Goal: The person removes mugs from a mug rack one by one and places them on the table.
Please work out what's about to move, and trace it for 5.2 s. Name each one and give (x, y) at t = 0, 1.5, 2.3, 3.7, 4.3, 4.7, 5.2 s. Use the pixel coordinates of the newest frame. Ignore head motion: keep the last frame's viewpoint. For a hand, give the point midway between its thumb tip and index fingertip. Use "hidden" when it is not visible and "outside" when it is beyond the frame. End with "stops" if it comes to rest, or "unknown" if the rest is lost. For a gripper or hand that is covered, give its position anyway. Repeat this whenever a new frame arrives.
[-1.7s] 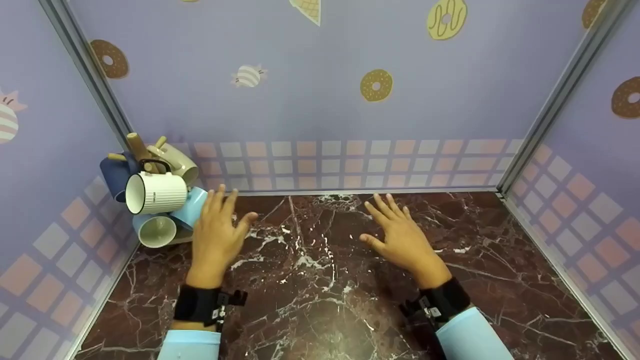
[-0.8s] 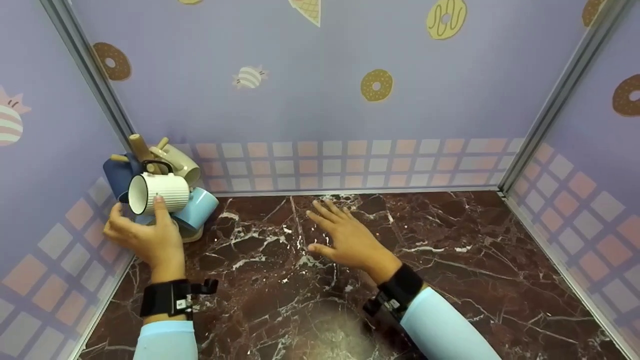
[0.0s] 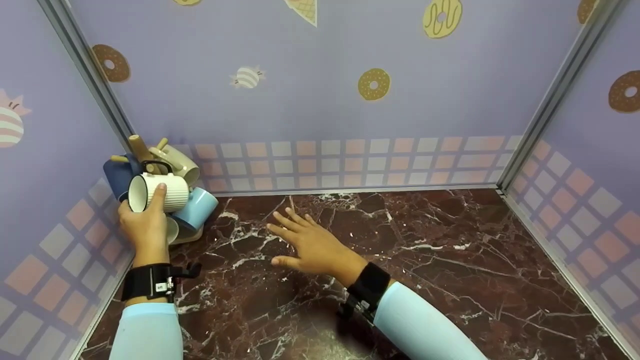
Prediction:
white ribbed mug with black rim: (159, 193) (215, 185) (289, 201) (356, 205) (426, 189) (455, 197) (476, 204)
left hand: (144, 186) (209, 176) (287, 194) (330, 210) (365, 242) (375, 255) (379, 262)
right hand: (266, 238) (309, 215) (339, 199) (379, 202) (441, 192) (468, 200) (489, 208)

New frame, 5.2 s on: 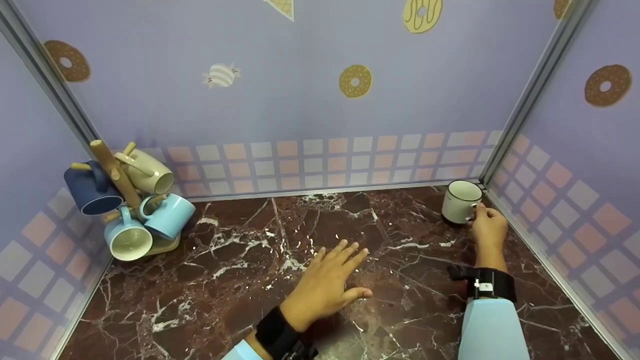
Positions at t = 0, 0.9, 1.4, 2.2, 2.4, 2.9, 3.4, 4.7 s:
left hand: (366, 265) (367, 272) (359, 264) (275, 204) (254, 200) (221, 195) (187, 191) (105, 144)
right hand: (472, 204) (483, 208) (492, 196) (402, 172) unknown

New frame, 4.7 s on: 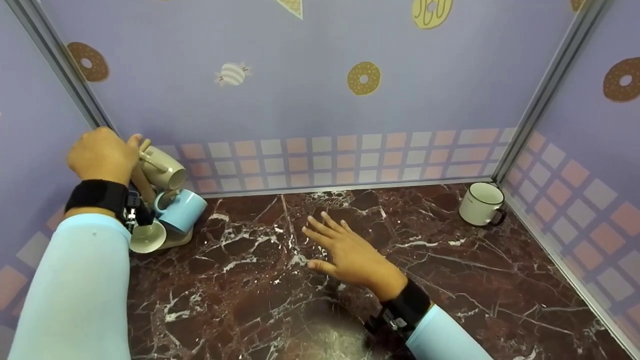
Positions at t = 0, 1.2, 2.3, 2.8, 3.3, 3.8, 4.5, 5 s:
beige mug: (163, 168) (165, 170) (164, 188) (157, 193) (155, 194) stops
left hand: (122, 141) (123, 145) (127, 147) (127, 145) (126, 142) (108, 141) (137, 190) (141, 196)
right hand: (301, 242) (299, 245) (299, 246) (299, 246) (301, 244) (302, 243) (286, 256) (267, 260)

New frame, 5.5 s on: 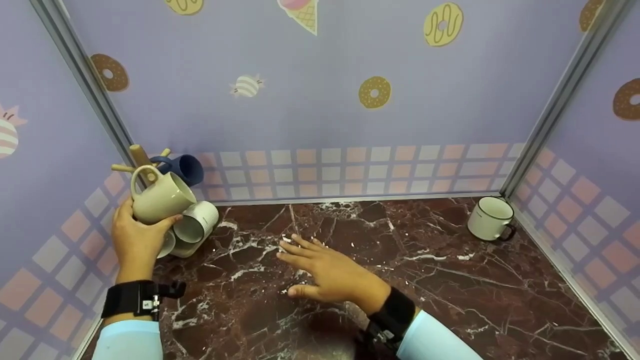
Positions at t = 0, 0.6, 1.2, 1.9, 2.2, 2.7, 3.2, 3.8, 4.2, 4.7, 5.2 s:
beige mug: (163, 197) (197, 193) (299, 199) (340, 218) (347, 218) (344, 221) (333, 222) (330, 225) (325, 234) (322, 238) (345, 227)
left hand: (157, 202) (191, 196) (287, 202) (329, 226) (333, 225) (333, 223) (327, 220) (329, 226) (320, 236) (318, 240) (334, 229)
right hand: (279, 267) (295, 249) (334, 215) (345, 216) (346, 216) (340, 216) (338, 213) (360, 199) (347, 222) (347, 233) (372, 222)

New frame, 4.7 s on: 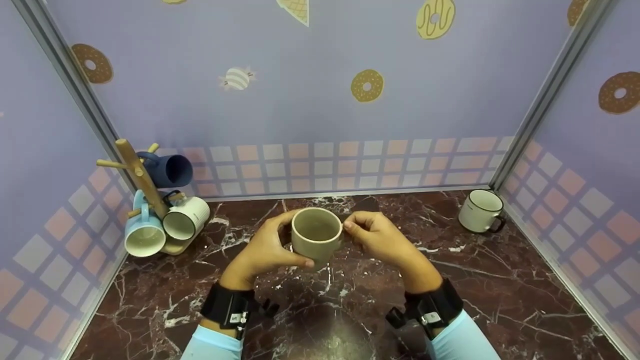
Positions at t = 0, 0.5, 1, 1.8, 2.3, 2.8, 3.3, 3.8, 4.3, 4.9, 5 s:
beige mug: (316, 233) (339, 221) (391, 197) (444, 204) (448, 210) stops
left hand: (312, 234) (328, 224) (358, 243) (389, 278) (393, 288) (394, 291) (393, 292) (384, 278) (349, 241) (291, 206) (287, 205)
right hand: (341, 227) (366, 215) (413, 198) (455, 208) (458, 214) (456, 215) (456, 215) (467, 201) (423, 190) (378, 195) (370, 199)

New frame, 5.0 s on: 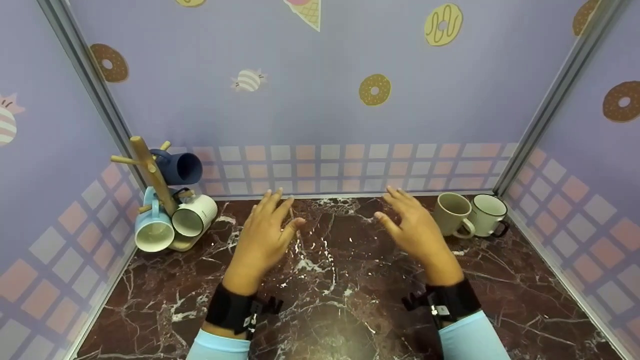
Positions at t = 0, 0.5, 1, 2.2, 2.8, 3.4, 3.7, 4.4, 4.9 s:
left hand: (295, 204) (274, 198) (248, 190) (136, 138) (145, 145) (140, 140) (141, 140) (150, 143) (149, 143)
right hand: (376, 200) (350, 211) (331, 228) (312, 247) stops

